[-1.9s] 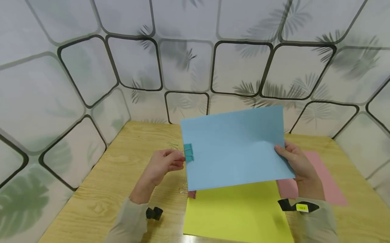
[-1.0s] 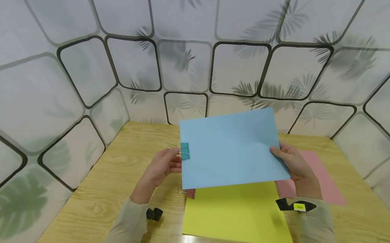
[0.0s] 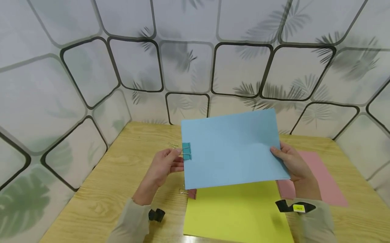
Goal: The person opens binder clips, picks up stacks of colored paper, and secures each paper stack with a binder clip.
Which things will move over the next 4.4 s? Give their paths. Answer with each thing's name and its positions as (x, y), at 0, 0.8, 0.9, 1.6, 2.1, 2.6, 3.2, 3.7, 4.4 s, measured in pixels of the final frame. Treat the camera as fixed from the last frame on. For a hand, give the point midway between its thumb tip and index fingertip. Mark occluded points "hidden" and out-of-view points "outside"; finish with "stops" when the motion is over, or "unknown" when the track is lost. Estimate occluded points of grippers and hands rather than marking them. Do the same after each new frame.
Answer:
blue paper stack: (233, 150) (233, 150) (233, 150) (233, 151) (234, 150) (233, 150) (235, 147) (234, 143) (232, 141)
teal binder clip: (186, 151) (186, 150) (186, 150) (186, 151) (188, 152) (187, 151) (187, 149) (187, 141) (193, 136)
left hand: (182, 153) (182, 151) (182, 151) (182, 151) (183, 152) (182, 152) (182, 150) (181, 140) (191, 139)

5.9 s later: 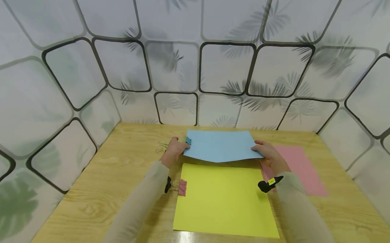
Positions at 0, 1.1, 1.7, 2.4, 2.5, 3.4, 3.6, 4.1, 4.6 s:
left hand: (184, 141) (189, 149) (186, 152) (189, 153) (188, 152) (181, 144) (178, 144) (172, 143) (171, 143)
right hand: (252, 144) (251, 147) (253, 148) (254, 147) (253, 147) (255, 140) (256, 141) (261, 142) (268, 141)

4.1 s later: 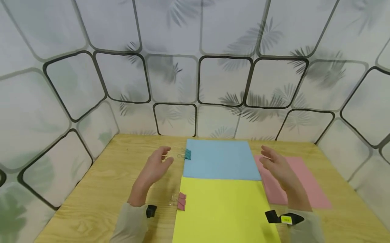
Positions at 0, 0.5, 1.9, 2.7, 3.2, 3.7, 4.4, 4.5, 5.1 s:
right hand: (260, 151) (267, 151) (284, 167) (281, 172) (284, 171) (285, 171) (283, 173) stops

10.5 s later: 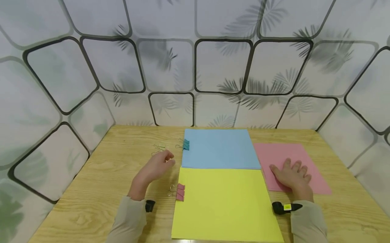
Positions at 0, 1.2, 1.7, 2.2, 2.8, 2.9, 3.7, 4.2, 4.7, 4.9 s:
pale yellow binder clip: (160, 148) (160, 148) (160, 148) (160, 151) (162, 154) (161, 155) (158, 137) (155, 134) (160, 132) (164, 132)
left hand: (174, 159) (169, 152) (157, 147) (153, 150) (156, 152) (155, 153) (151, 139) (149, 138) (153, 135) (154, 135)

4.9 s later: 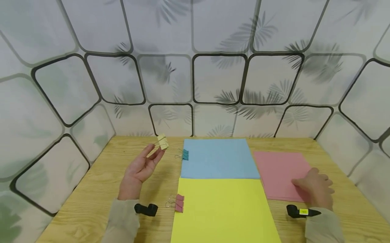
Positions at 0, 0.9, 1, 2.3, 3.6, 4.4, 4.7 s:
right hand: (304, 177) (304, 179) (305, 178) (316, 174) (315, 172) unknown

